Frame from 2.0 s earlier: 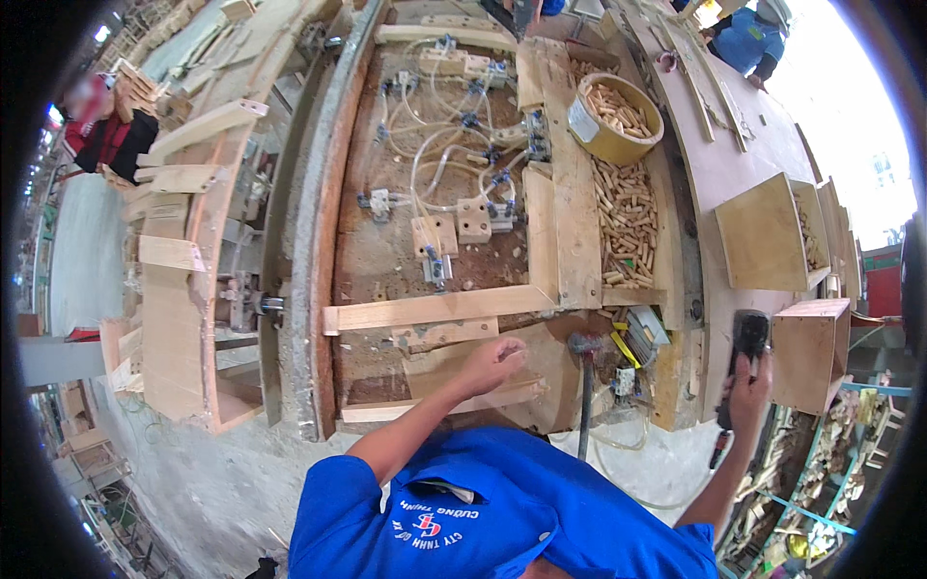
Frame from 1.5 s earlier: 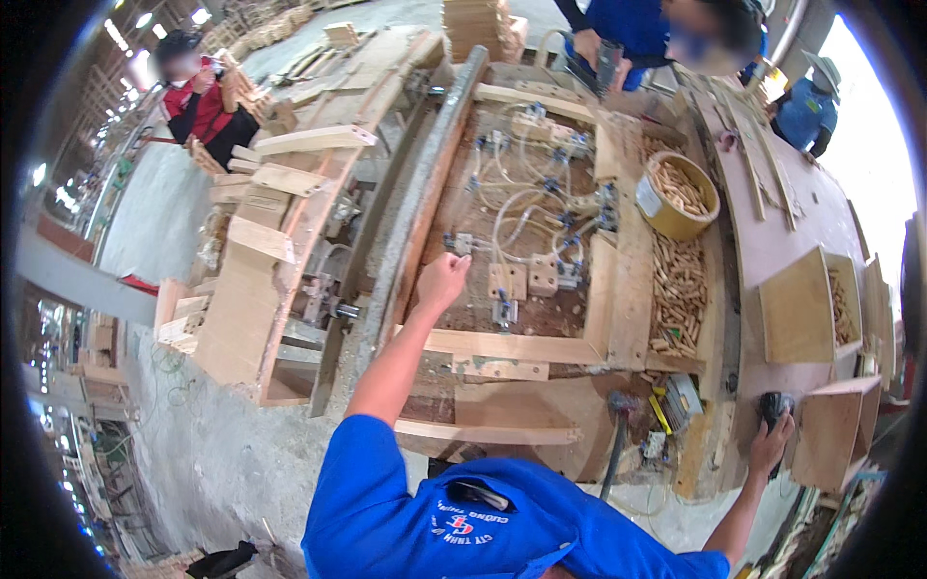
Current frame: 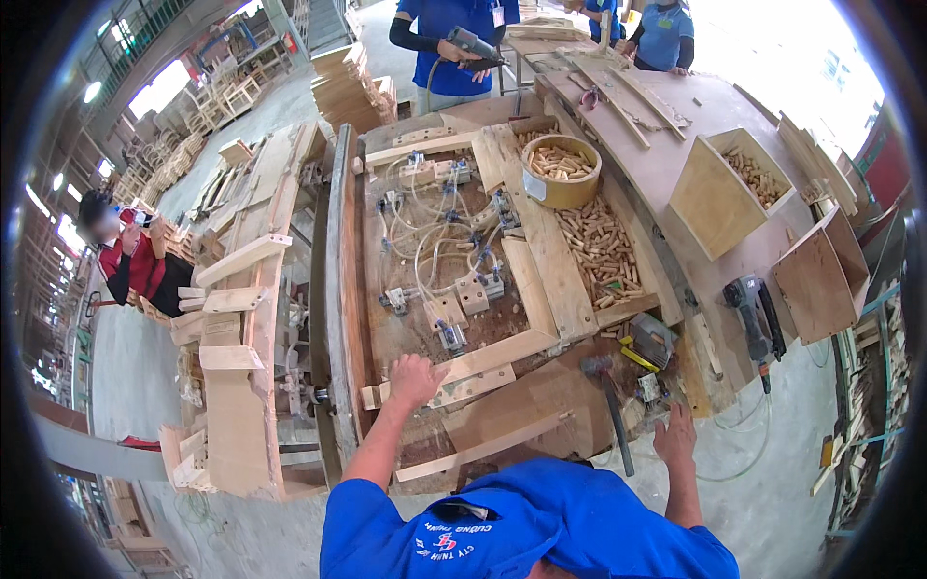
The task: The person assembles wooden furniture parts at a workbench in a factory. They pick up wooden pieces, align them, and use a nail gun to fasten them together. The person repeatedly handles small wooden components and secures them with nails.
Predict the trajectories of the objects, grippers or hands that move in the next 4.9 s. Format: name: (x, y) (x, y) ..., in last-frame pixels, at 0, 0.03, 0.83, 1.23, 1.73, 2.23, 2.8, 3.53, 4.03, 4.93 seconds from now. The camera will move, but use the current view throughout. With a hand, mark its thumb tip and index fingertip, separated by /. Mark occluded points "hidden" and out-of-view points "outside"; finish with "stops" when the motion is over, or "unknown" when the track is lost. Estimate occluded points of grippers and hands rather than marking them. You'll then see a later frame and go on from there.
right hand: (657, 423)/(674, 398) (657, 424)/(674, 399) (654, 412)/(668, 399) (655, 401)/(665, 398) (656, 382)/(664, 386) stops

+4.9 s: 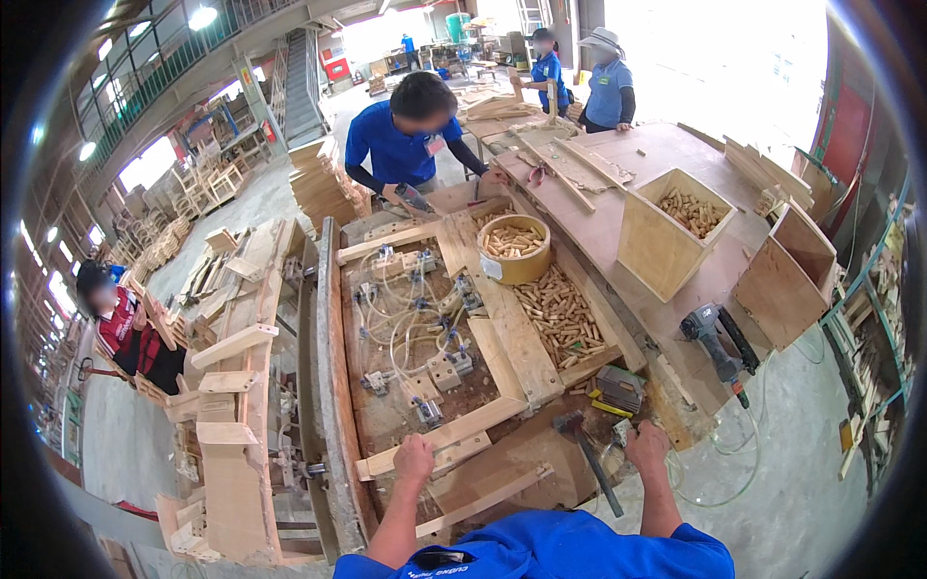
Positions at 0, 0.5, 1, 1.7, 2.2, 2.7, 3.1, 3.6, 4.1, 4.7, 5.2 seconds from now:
L-shaped wooden assembly: (481, 418) (479, 420) (477, 422) (456, 438) (448, 440) (451, 439) (459, 434) (461, 432) (474, 423) stops
right hand: (628, 433)/(640, 430) (627, 433)/(639, 430) (629, 434)/(640, 431) (631, 425)/(640, 425) (627, 420)/(637, 421) (628, 423)/(638, 422) (631, 427)/(641, 427) (634, 432)/(643, 432) (631, 434)/(639, 438) (639, 443)/(641, 444) (643, 454)/(648, 439)

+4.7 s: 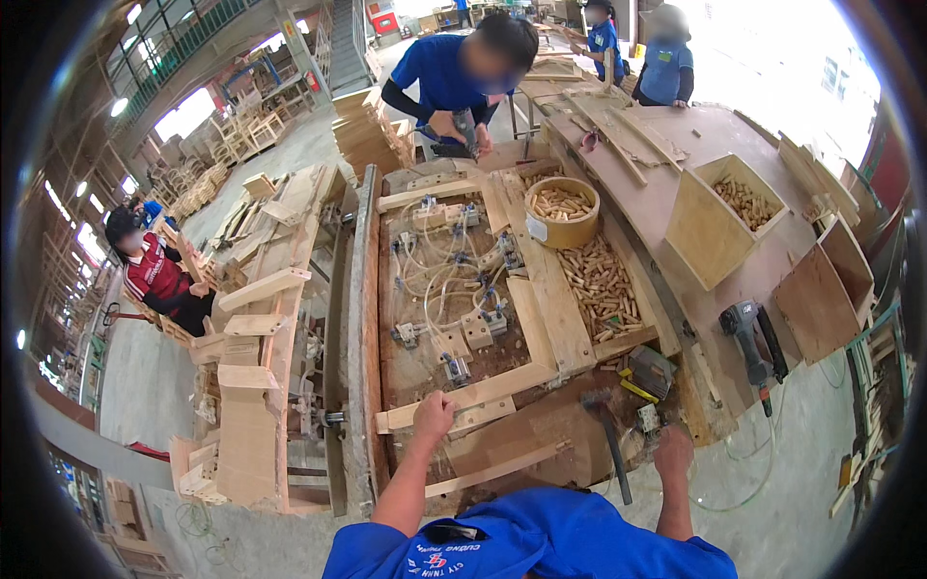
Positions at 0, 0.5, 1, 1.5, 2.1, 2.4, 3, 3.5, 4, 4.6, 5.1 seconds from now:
L-shaped wooden assembly: (504, 385) (507, 384) (504, 385) (576, 263) (594, 210) (576, 181) (642, 148) (634, 166) stops
long mitred wooden rail: (492, 472) (492, 472) (492, 472) (492, 472) (492, 472) (506, 464) (488, 469) (501, 417) (560, 388) (550, 416) (537, 420)
short mitred wooden piece: (246, 376) (246, 376) (246, 376) (246, 376) (246, 376) (246, 376) (246, 376) (246, 376) (246, 376) (236, 348) (380, 396)
left hand: (456, 399)/(448, 401) (446, 389)/(435, 392) (445, 385)/(433, 400) (499, 343)/(506, 371) (503, 365)/(507, 359) (475, 476)/(468, 457) (491, 481)/(482, 471) (508, 438)/(501, 425) (359, 411)/(352, 393) (259, 380)/(261, 352) (337, 370)/(368, 354)
right hand: (662, 432)/(663, 434) (664, 445)/(671, 430) (671, 419)/(680, 404) (507, 424)/(507, 391) (568, 315)/(581, 297) (597, 288)/(607, 268) (630, 199)/(653, 189) (601, 356)/(597, 349) (565, 368)/(560, 363) (559, 389)/(569, 370) (552, 394)/(548, 380)

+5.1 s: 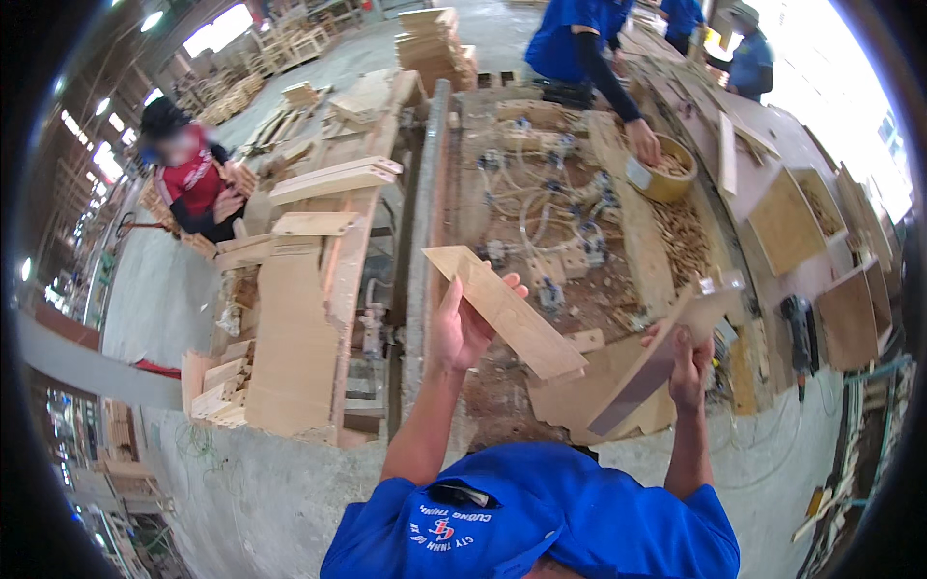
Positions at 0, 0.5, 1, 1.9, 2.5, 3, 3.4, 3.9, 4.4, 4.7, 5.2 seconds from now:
long mitred wooden rail: (662, 355) (734, 401) (742, 405) (734, 396) (609, 317) (564, 323) (555, 327) (548, 333) (544, 330) stops
short mitred wooden piece: (504, 311) (618, 349) (668, 362) (674, 349) (667, 246) (624, 261) stops
left hand: (456, 277)/(489, 263) (622, 357)/(624, 344) (663, 399)/(649, 364) (685, 378)/(664, 340) (547, 354)/(550, 316) (512, 349)/(516, 320) (498, 349)/(507, 321) (490, 358)/(497, 331) (500, 249)/(491, 241) (510, 260)/(505, 251) (413, 209)/(401, 193)
right hand: (682, 331)/(675, 318) (703, 394)/(697, 371) (707, 420)/(716, 394) (699, 399)/(706, 377) (652, 300)/(642, 297) (589, 340)/(595, 334) (572, 349)/(581, 312) (587, 353)/(588, 312) stops

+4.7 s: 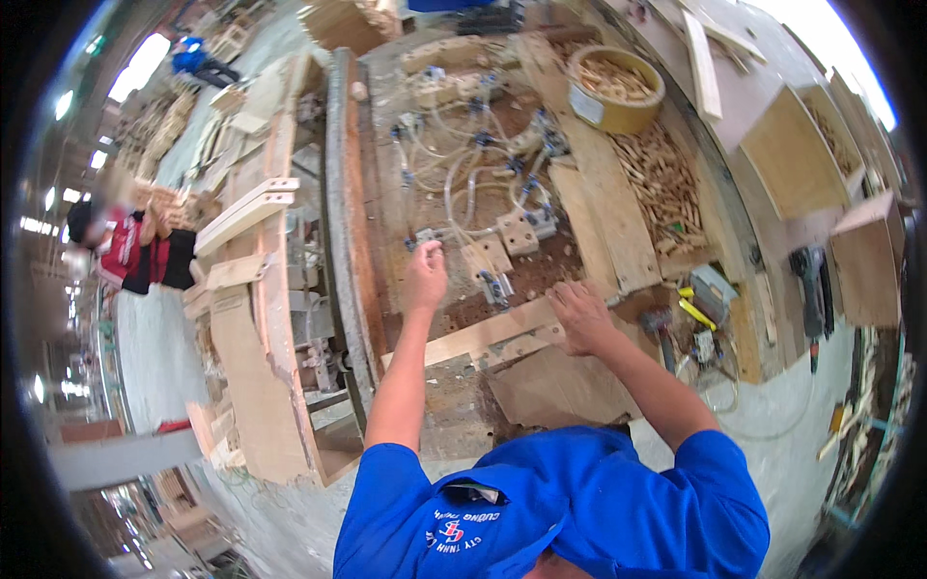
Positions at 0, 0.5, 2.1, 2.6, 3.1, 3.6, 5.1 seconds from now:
long mitred wooden rail: (490, 331) (492, 329) (510, 322) stops
long mitred wooden rail: (243, 221) (243, 221) (593, 403) (569, 400) (567, 391) (565, 397) (559, 402)
small wooden dowels: hidden hidden hidden hidden (677, 204) (659, 238) (622, 339)
left hand: (441, 250)/(434, 239) (317, 227)/(300, 214) (603, 406)/(601, 383) (598, 395)/(593, 376) (584, 392)/(576, 382) (580, 398)/(575, 385) (579, 400)/(564, 387)
right hand: (562, 334)/(550, 293) (556, 338)/(550, 289) (705, 349)/(715, 352) (706, 355)/(720, 353) (667, 209)/(667, 197) (658, 242)/(660, 240) (670, 378)/(679, 366)

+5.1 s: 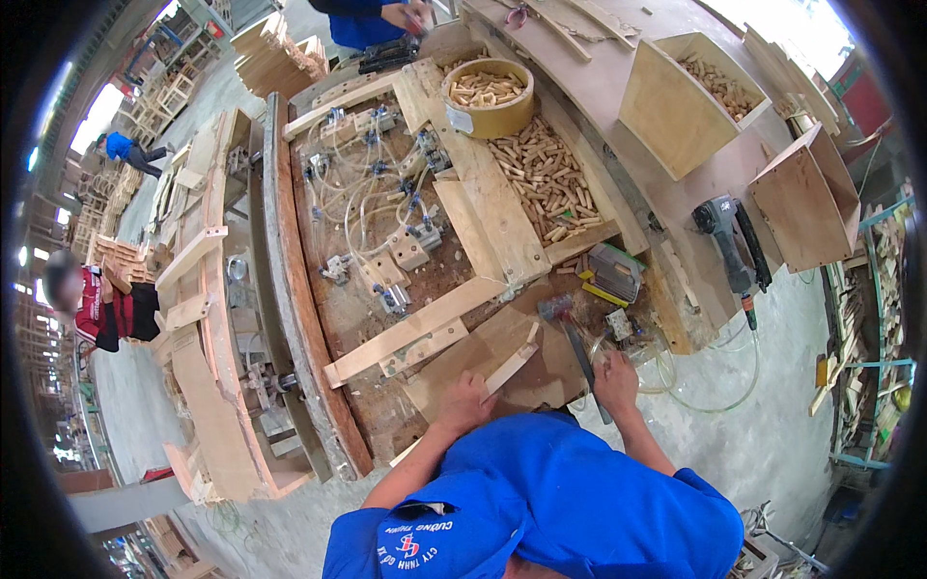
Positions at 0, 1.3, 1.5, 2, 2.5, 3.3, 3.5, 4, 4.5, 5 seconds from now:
grey pneumatic nail gun: (731, 243) (655, 264) (570, 287) (532, 288) (534, 289) (714, 241) (727, 219) (726, 247) stops
dark-handled mallet: (575, 343) (543, 352) stops
left hand: (497, 396)/(481, 385) (552, 336)/(545, 329) (553, 314)/(552, 307) (529, 305)/(533, 297) (528, 306)/(538, 301) (416, 296)/(416, 298) (349, 268)/(350, 279) (349, 279)/(348, 295) (400, 323)/(390, 334) (398, 321)/(380, 337)
right hand: (591, 365)/(600, 351) (651, 258)/(654, 263) (561, 276)/(560, 284) (510, 268)/(513, 284) (509, 273)/(514, 286) (700, 238)/(709, 229) (719, 228)/(734, 206) (661, 356)/(667, 343) (624, 350)/(637, 333) (558, 363)/(562, 345)

